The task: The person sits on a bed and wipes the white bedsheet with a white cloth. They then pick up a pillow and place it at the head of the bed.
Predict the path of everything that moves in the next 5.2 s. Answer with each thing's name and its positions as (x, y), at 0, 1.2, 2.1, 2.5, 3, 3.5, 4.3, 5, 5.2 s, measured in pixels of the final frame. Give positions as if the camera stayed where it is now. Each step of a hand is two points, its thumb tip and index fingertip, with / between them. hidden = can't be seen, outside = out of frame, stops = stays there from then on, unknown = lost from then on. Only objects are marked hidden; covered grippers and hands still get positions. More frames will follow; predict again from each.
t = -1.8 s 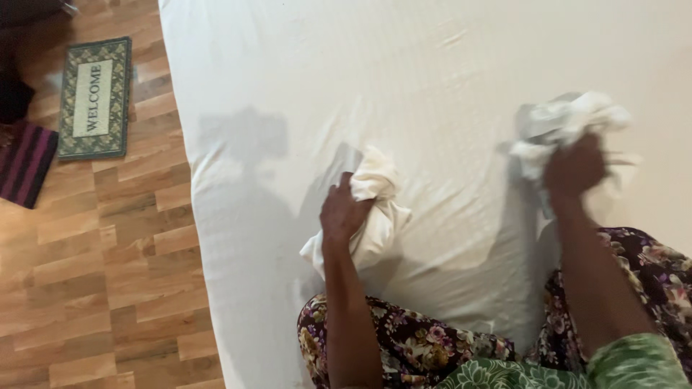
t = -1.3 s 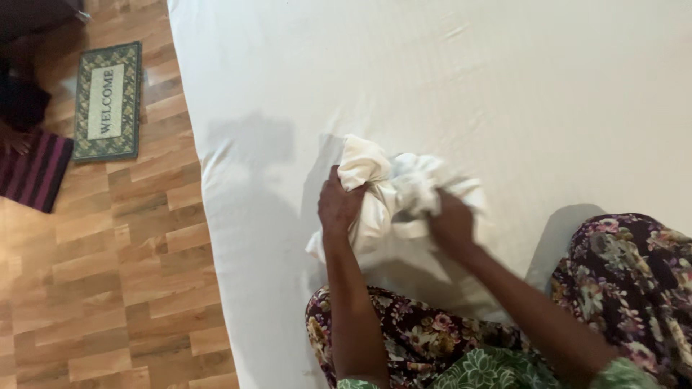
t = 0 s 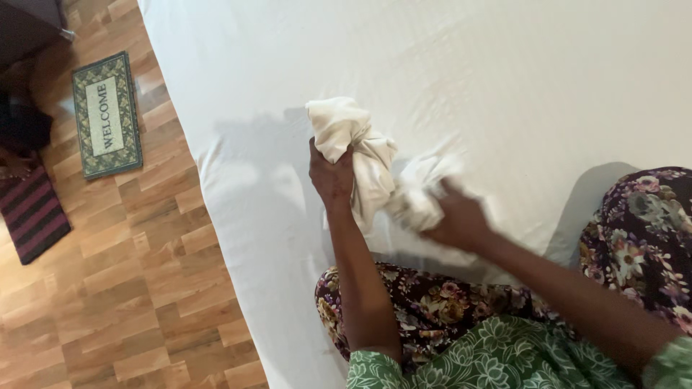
cream-white bunched cloth: (353, 157) (343, 156) (331, 149) (329, 148) (324, 154) (321, 155) (328, 160) (334, 153) (341, 157)
white crumpled cloth: (430, 194) (534, 104) (509, 94) (405, 117) (461, 109) (371, 99) (445, 61) (489, 128) (561, 133)
left hand: (352, 140)/(328, 132) (341, 140)/(316, 135) (328, 137)/(305, 129) (328, 138)/(302, 132) (320, 142)/(296, 137) (315, 143)/(292, 141) (325, 147)/(296, 140) (330, 143)/(306, 135) (338, 145)/(311, 136)
right hand: (411, 232)/(424, 189) (494, 125)/(535, 90) (475, 100)/(528, 63) (364, 139)/(373, 108) (431, 110)/(455, 60) (338, 129)/(338, 114) (412, 66)/(429, 42) (468, 133)/(482, 94) (516, 123)/(549, 95)

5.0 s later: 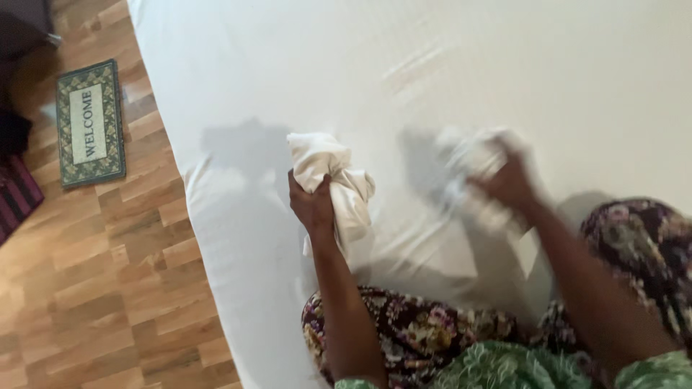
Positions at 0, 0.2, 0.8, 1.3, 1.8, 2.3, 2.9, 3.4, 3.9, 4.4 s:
cream-white bunched cloth: (332, 186) (338, 190) (340, 194) (341, 195) (348, 188) (353, 182) (348, 185) (344, 184) stops
white crumpled cloth: (483, 175) (552, 185) (419, 260) (453, 200) (531, 239) (433, 279) (560, 188) (416, 236) (447, 149) (447, 258)
left hand: (329, 176)/(307, 166) (336, 179)/(311, 168) (337, 183)/(315, 173) (340, 185)/(317, 174) (347, 179)/(321, 167) (354, 176)/(333, 158) (348, 175)/(325, 160) (341, 171)/(321, 160) (344, 171)/(316, 159) (343, 172)/(312, 157)
right hand: (463, 178)/(478, 142) (509, 171)/(541, 149) (388, 280)/(390, 245) (418, 211)/(429, 190) (488, 244)/(508, 213) (389, 304)/(401, 297) (520, 170)/(553, 160) (379, 255)/(388, 228) (410, 156)/(422, 137) (423, 282)/(413, 251)

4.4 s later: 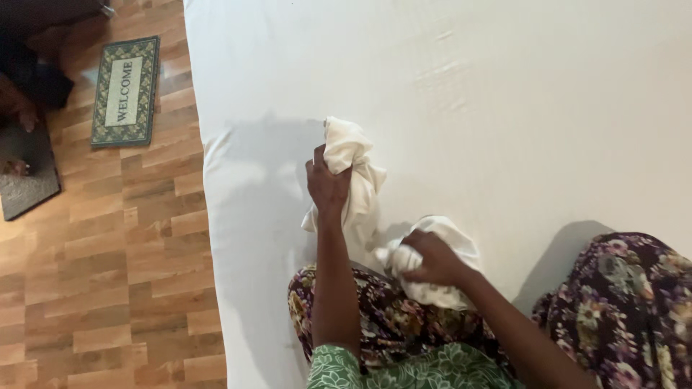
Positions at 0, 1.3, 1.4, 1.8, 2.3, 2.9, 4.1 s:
cream-white bunched cloth: (348, 175) (383, 195) (387, 197) (393, 216) (291, 244) (392, 258) (475, 197)
white crumpled cloth: (430, 259) (492, 225) (490, 224) (485, 216) (478, 212) (482, 265) (461, 263)
left hand: (352, 166)/(328, 147) (416, 197)/(392, 169) (413, 190)/(391, 167) (416, 207)/(389, 187) (297, 229)/(268, 233) (440, 256)/(410, 228) (515, 200)/(491, 185)
right hand: (405, 276)/(401, 248) (451, 226)/(465, 211) (455, 222)/(466, 203) (464, 210)/(472, 197) (452, 217)/(460, 197) (442, 283)/(450, 263) (438, 277)/(438, 251)

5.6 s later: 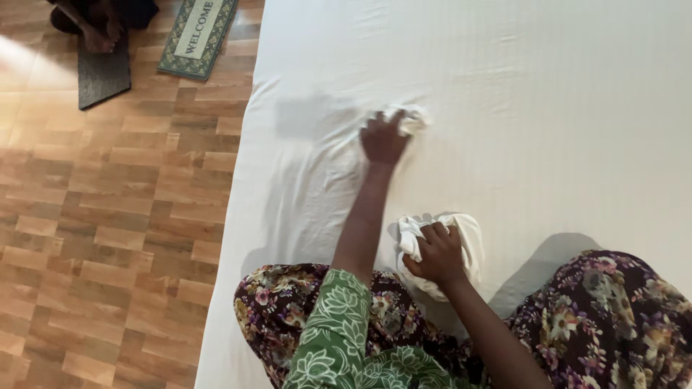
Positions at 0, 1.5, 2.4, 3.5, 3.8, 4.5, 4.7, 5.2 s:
cream-white bunched cloth: (391, 130) (342, 168) (301, 162) (367, 119) (363, 119) (532, 150) (475, 101) (355, 107)
white crumpled cloth: (440, 253) (443, 253) (443, 246) (440, 233) (444, 231) (455, 237) (456, 233) (447, 234)
left hand: (407, 133)/(401, 111) (351, 163)/(351, 146) (313, 156)/(305, 142) (376, 111)/(374, 102) (378, 122)/(377, 102) (552, 150)/(571, 142) (486, 97)/(500, 84) (370, 102)/(364, 84)
right hand: (406, 252)/(418, 239) (411, 248)/(423, 237) (410, 242)/(419, 230) (408, 233)/(421, 222) (411, 231)/(425, 221) (410, 234)/(421, 213) (414, 234)/(425, 214) (414, 232)/(425, 222)

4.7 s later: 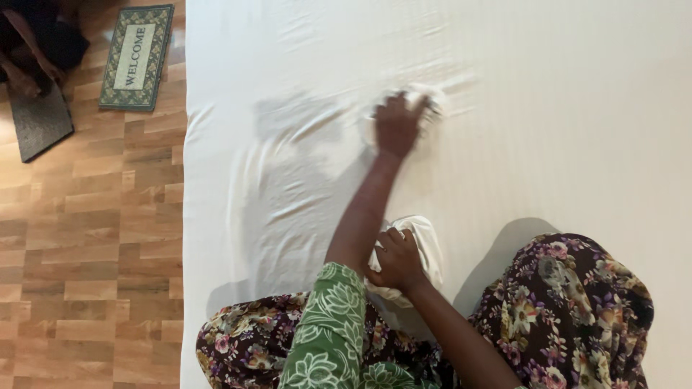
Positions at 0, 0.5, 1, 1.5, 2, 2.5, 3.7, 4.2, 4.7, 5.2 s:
cream-white bunched cloth: (403, 117) (286, 145) (441, 211) (448, 186) (418, 108) (341, 117) (415, 156) (423, 140) (302, 152) (303, 198)
white crumpled cloth: (409, 257) (400, 259) (396, 272) (410, 265) (415, 257) (394, 253) (406, 254) (412, 257) (404, 257) (404, 258)
left hand: (413, 112)/(423, 97) (301, 138)/(290, 122) (465, 266)/(492, 212) (474, 210)/(490, 182) (442, 106)/(442, 78) (361, 111)/(348, 88) (440, 165)/(444, 132) (441, 127)/(449, 112) (320, 143)/(302, 126) (322, 186)/(295, 167)

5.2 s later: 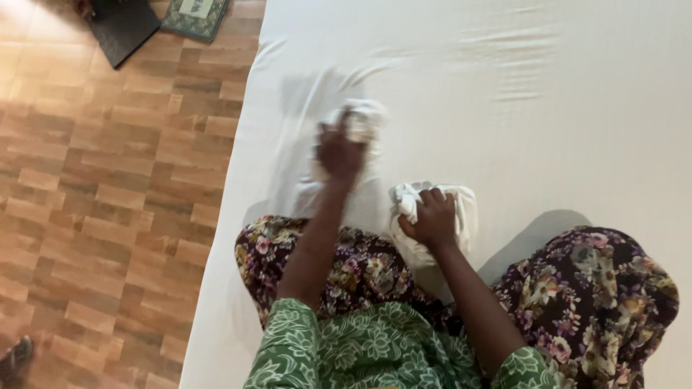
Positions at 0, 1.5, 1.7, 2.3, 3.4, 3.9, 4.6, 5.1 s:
cream-white bunched cloth: (348, 140) (361, 146) (316, 136) (386, 157) (339, 149) (465, 171) (351, 175) (471, 172)
white crumpled cloth: (434, 220) (436, 222) (437, 221) (437, 219) (442, 223) (439, 235) (444, 225) (552, 186)
left hand: (369, 133)/(348, 107) (379, 149)/(377, 120) (338, 128)/(320, 107) (401, 163)/(405, 132) (360, 146)/(340, 123) (476, 178)/(507, 169) (368, 182)/(344, 156) (489, 162)/(478, 136)
right hand: (402, 215)/(414, 205) (404, 216)/(413, 204) (405, 215)/(414, 203) (405, 215)/(416, 202) (409, 216)/(418, 204) (400, 224)/(417, 207) (412, 215)/(427, 206) (591, 158)/(590, 167)

